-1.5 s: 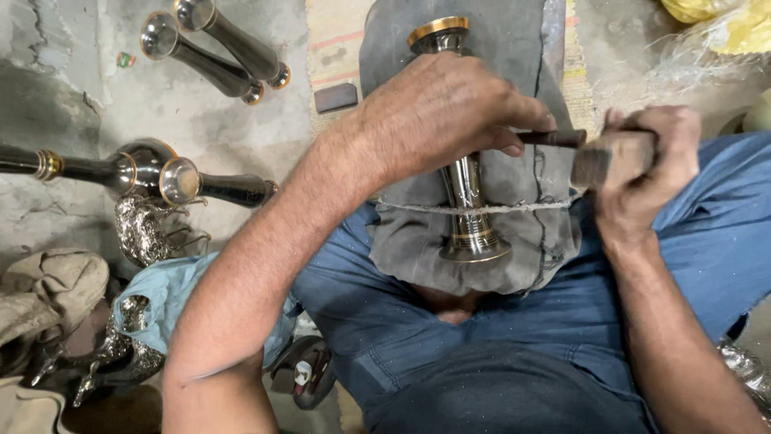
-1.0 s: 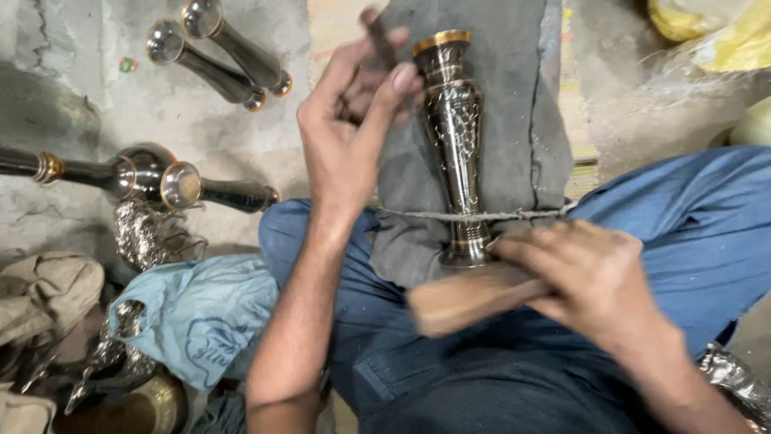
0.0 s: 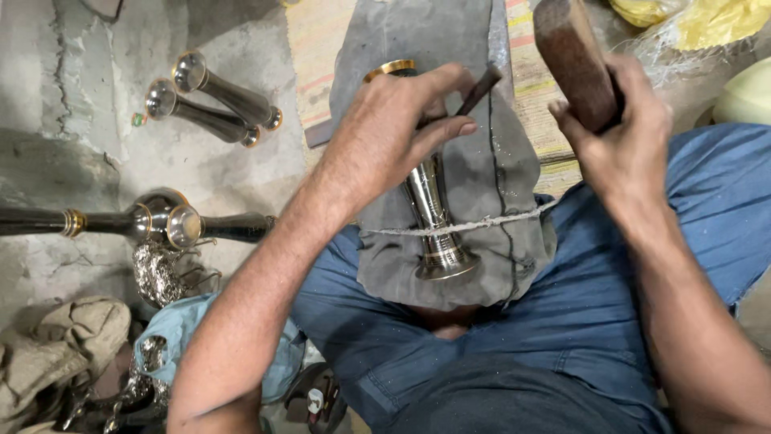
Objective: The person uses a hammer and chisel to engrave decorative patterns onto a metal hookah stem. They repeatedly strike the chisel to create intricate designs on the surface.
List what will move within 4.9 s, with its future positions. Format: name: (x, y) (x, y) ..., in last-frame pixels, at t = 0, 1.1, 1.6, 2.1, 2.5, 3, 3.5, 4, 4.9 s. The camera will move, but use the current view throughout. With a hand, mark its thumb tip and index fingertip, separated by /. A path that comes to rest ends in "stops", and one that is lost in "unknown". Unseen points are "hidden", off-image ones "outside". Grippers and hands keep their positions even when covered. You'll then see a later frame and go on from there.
dark metal chisel: (470, 100) (461, 106) (394, 109) (389, 140) (386, 161) (384, 187) (381, 212) (428, 155) (492, 196)
wooden block mallet: (584, 75) (585, 88) (529, 43) (515, 69) (500, 96) (540, 97) (558, 144) (526, 135) (603, 202)
left hand: (474, 133)/(472, 94) (466, 130)/(458, 91) (428, 132)/(403, 101) (418, 151)/(394, 156) (418, 168)/(393, 158) (427, 186)/(389, 168) (404, 193)/(385, 187) (440, 171)/(432, 134) (478, 206)/(505, 185)
right hand: (547, 114)/(585, 66) (570, 113)/(584, 94) (551, 61)/(572, 53) unknown

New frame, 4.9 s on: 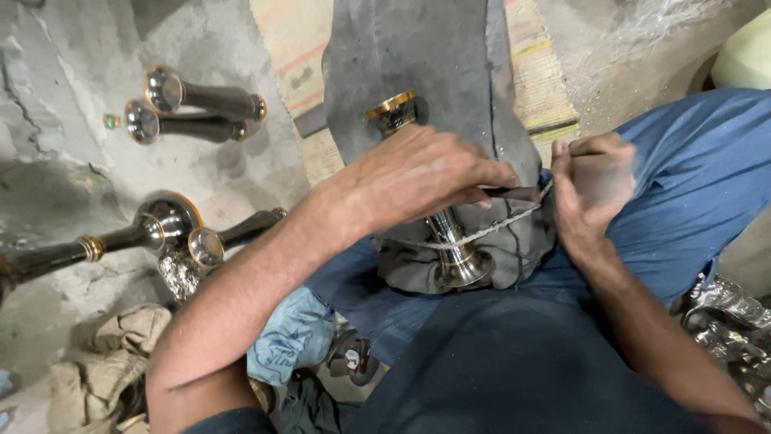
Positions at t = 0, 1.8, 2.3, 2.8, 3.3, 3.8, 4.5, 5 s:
dark metal chisel: (496, 193) (419, 180) hidden hidden hidden (418, 170) (469, 162) (498, 187)
wooden block mallet: (599, 175) (530, 90) (505, 107) (484, 121) (469, 122) (501, 88) (659, 72) (639, 154)
left hand: (484, 204)/(508, 180) (445, 180)/(417, 159) (447, 202)/(415, 199) (434, 188)/(420, 185) (435, 188)/(414, 179) (447, 172)/(419, 157) (464, 181)/(464, 141) (484, 197)/(502, 172)
right hand: (558, 145)/(579, 147) (571, 91)/(576, 64) unknown

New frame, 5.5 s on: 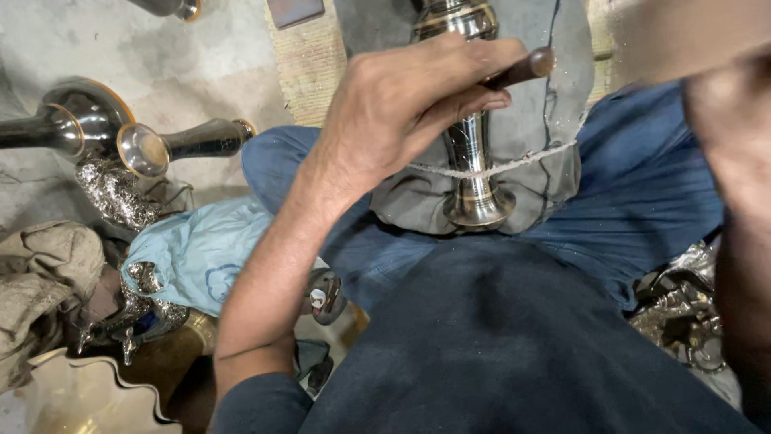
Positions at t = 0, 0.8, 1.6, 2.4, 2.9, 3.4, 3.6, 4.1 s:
dark metal chisel: (506, 77) (458, 62) (411, 117) (422, 76) hidden hidden hidden (512, 43)
wooden block mallet: (699, 34) (491, 1) (387, 35) outside (510, 8) outside outside outside
left hand: (498, 105)/(508, 59) (467, 90)/(455, 60) (438, 102)/(410, 103) (448, 72)/(414, 35) (430, 90)/(405, 84) (445, 82)/(407, 56) (466, 74)/(443, 23) (514, 76)/(514, 10)
right hand: (667, 41)/(687, 9) (570, 66)/outside (501, 102)/outside (496, 28)/outside (557, 2)/outside outside outside (632, 37)/(657, 35)

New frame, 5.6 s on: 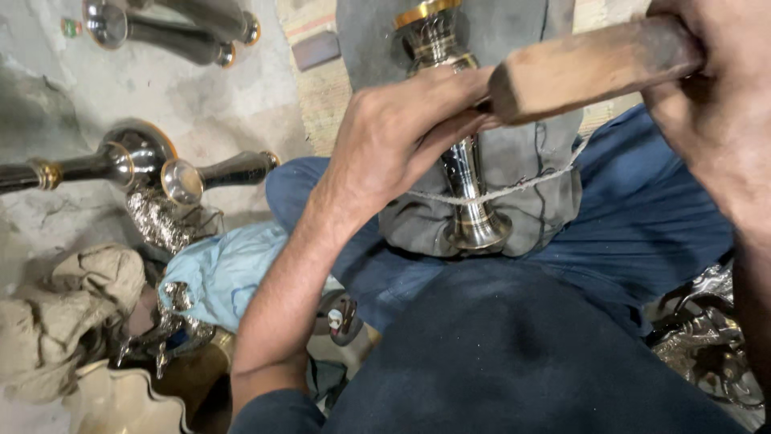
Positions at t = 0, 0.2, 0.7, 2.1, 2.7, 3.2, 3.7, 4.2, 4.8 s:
dark metal chisel: (479, 106) (464, 100) (414, 99) (455, 64) (512, 97) (514, 107) (513, 112) (466, 84) (404, 84)
wooden block mallet: (626, 63) (608, 45) (489, 18) (529, 4) (667, 63) (737, 81) (700, 103) (705, 28) outside
left hand: (491, 126)/(495, 71) (480, 121)/(475, 72) (439, 114)/(413, 95) (465, 97)/(445, 59) (509, 118)/(530, 62) (501, 129)/(530, 88) (499, 129)/(527, 87) (463, 110)/(460, 67) (428, 91)/(407, 68)
right hand: (662, 70)/(674, 45) (656, 57)/(665, 31) (637, 35)/(639, 11) (635, 37)/(646, 15) (650, 68)/(675, 55) (671, 54)/(711, 41) (662, 58)/(701, 25) (660, 54)/(662, 26) (619, 33)/(627, 5)

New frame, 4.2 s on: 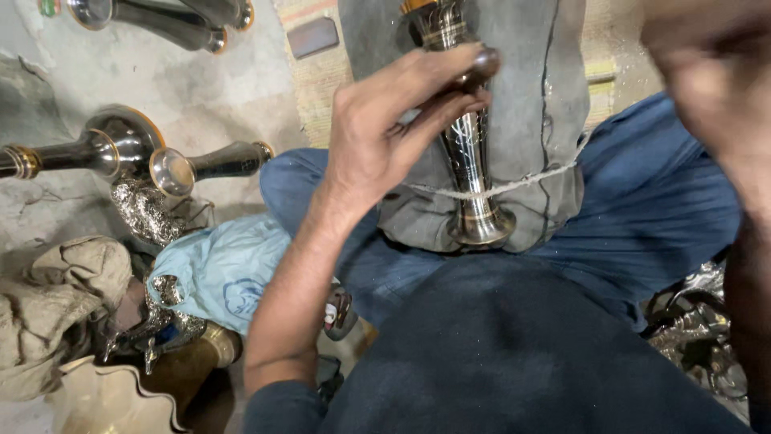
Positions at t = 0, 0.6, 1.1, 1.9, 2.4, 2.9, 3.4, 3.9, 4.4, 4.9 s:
dark metal chisel: (472, 75) (407, 74) (405, 101) (488, 50) (529, 84) (518, 78) (530, 108) (504, 70) (422, 59) (409, 87)
wooden block mallet: (711, 24) outside (460, 18) outside (669, 86) (700, 64) (727, 98) (718, 18) (591, 0) outside
left hand: (468, 103)/(467, 57) (433, 81)/(411, 57) (435, 95)/(404, 91) (496, 84)/(480, 26) (512, 114)/(541, 61) (503, 104)/(526, 50) (513, 122)/(544, 88) (494, 98)/(506, 43) (437, 80)/(425, 44) (441, 82)/(408, 81)
right hand: (665, 49)/(668, 21) (625, 27)/outside (636, 24)/outside (644, 39)/(666, 11) (643, 47)/(676, 57) (637, 61)/(671, 42) (659, 46)/(688, 43) (650, 59)/(680, 23) (611, 39)/(633, 1) (584, 21)/outside

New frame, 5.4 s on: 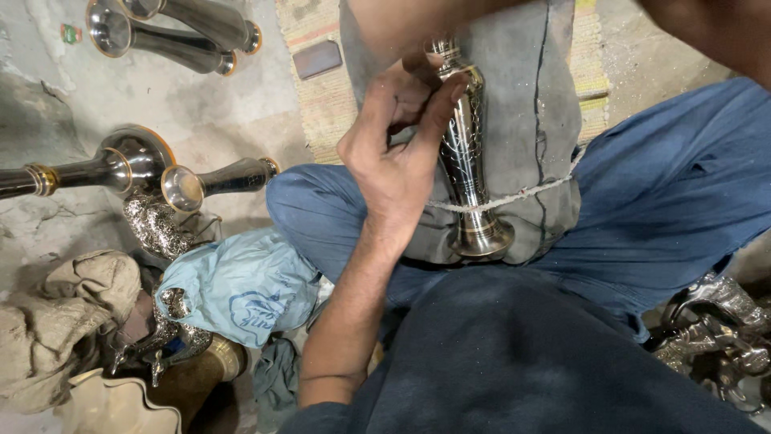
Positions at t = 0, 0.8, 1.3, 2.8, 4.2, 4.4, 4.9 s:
dark metal chisel: (424, 72) (503, 59) (535, 90) (528, 101) (408, 127) (411, 116) hidden
wooden block mallet: (452, 14) (685, 14) (626, 105) (698, 90) (469, 47) (460, 47) (475, 45)
left hand: (451, 89)/(426, 84) (508, 90)/(499, 37) (523, 120)/(548, 73) (506, 124)/(532, 84) (436, 118)/(414, 114) (438, 113)/(411, 114) (439, 102)/(415, 93)
right hand: (580, 46)/(590, 16) (637, 42)/(655, 18) (611, 92)/(661, 76) (641, 81)/(727, 75) (591, 34)/(602, 19) (588, 36)/(597, 25) (596, 34)/(604, 27)

